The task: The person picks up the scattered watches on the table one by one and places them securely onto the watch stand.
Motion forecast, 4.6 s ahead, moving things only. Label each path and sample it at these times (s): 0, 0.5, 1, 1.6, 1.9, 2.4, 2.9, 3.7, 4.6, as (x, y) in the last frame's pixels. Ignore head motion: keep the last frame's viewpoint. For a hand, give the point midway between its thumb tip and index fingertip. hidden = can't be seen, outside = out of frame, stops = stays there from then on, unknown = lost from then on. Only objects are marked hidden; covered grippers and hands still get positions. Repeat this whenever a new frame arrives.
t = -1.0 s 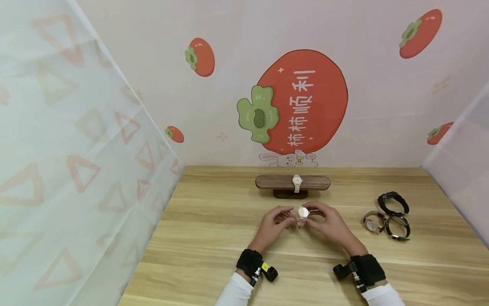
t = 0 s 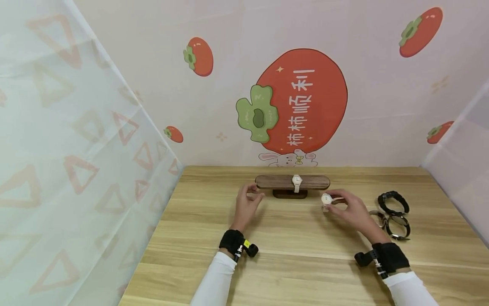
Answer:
cream-colored watch: (326, 201) (336, 191) (335, 183) (329, 181) (328, 181) (325, 181) (323, 181) (319, 181) (313, 181)
right hand: (324, 201) (334, 192) (332, 184) (327, 182) (325, 182) (322, 182) (320, 182) (317, 182) (310, 181)

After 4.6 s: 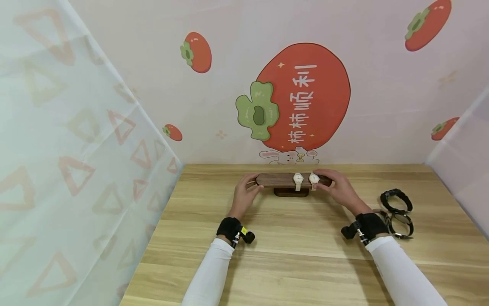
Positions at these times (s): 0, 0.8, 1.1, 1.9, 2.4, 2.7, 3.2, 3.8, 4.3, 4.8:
white-faced watch with brown strap: (380, 216) (380, 216) (380, 216) (380, 216) (380, 216) (380, 216) (377, 226) (377, 225) (374, 226) (371, 225)
left hand: (259, 181) (259, 180) (259, 181) (253, 182) (252, 197) (254, 207) (258, 216) (261, 222) stops
right hand: (312, 180) (307, 180) (307, 179) (313, 182) (334, 197) (356, 212) (372, 225) (373, 224) (370, 224) (366, 224)

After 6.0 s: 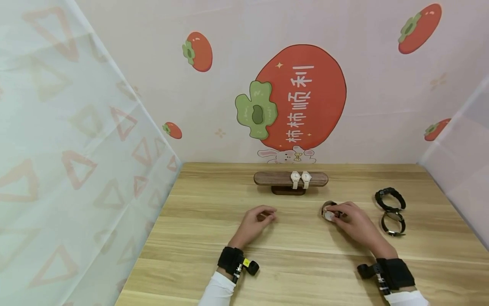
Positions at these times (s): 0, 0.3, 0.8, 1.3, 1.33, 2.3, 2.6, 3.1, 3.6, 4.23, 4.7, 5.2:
white-faced watch with brown strap: (330, 212) (320, 211) (306, 210) (299, 210) (299, 210) (295, 208) (295, 208) (293, 205) (291, 203) (293, 205) stops
left hand: (273, 215) (277, 212) (282, 208) (288, 209) stops
right hand: (327, 215) (317, 214) (303, 211) (298, 210) (297, 210) (295, 207) (295, 208) (296, 205) (292, 205) (290, 207) stops

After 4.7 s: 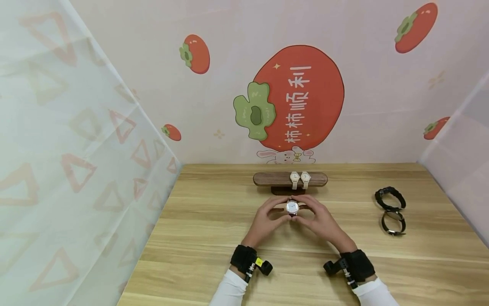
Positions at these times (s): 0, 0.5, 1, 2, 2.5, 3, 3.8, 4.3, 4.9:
white-faced watch with brown strap: (292, 207) (292, 209) (293, 209) (295, 209) (299, 207) (312, 202) (328, 190) (331, 184) (328, 179)
left hand: (286, 208) (287, 209) (288, 210) (261, 181) (258, 179) stops
right hand: (289, 209) (289, 210) (289, 209) (291, 209) (295, 208) (310, 203) (326, 190) (329, 185) (327, 179)

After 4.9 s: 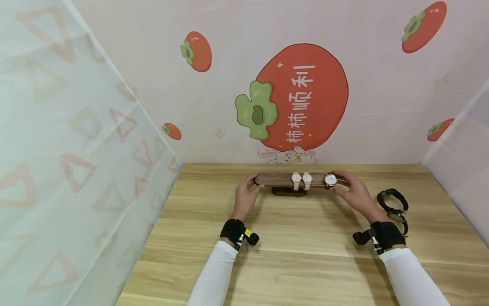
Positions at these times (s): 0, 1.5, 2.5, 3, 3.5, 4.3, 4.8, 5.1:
white-faced watch with brown strap: (330, 180) (324, 179) (319, 179) stops
left hand: (258, 179) (258, 179) (258, 179) (258, 179) (258, 180) (255, 196) (259, 209) (260, 210)
right hand: (329, 180) (324, 180) (317, 179) (317, 179) (318, 179) (342, 193) (375, 208) (395, 213)

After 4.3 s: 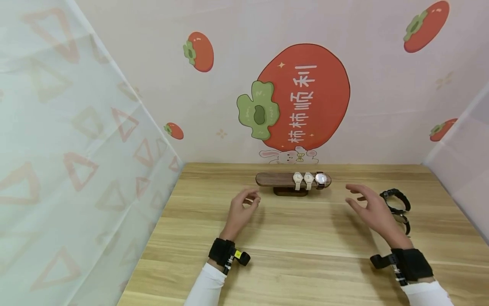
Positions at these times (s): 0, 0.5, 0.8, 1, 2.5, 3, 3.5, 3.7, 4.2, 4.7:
slim black-strap watch: (402, 224) (402, 224) (402, 224) (402, 224) (400, 227) (397, 226) (387, 223) (380, 221) (367, 219) (346, 215)
left hand: (256, 195) (261, 208) (262, 210) (262, 210) (262, 211) (262, 212) stops
right hand: (344, 193) (377, 208) (396, 213) (404, 214) (409, 222) (405, 221) (393, 217) (387, 216) (369, 213) (346, 209)

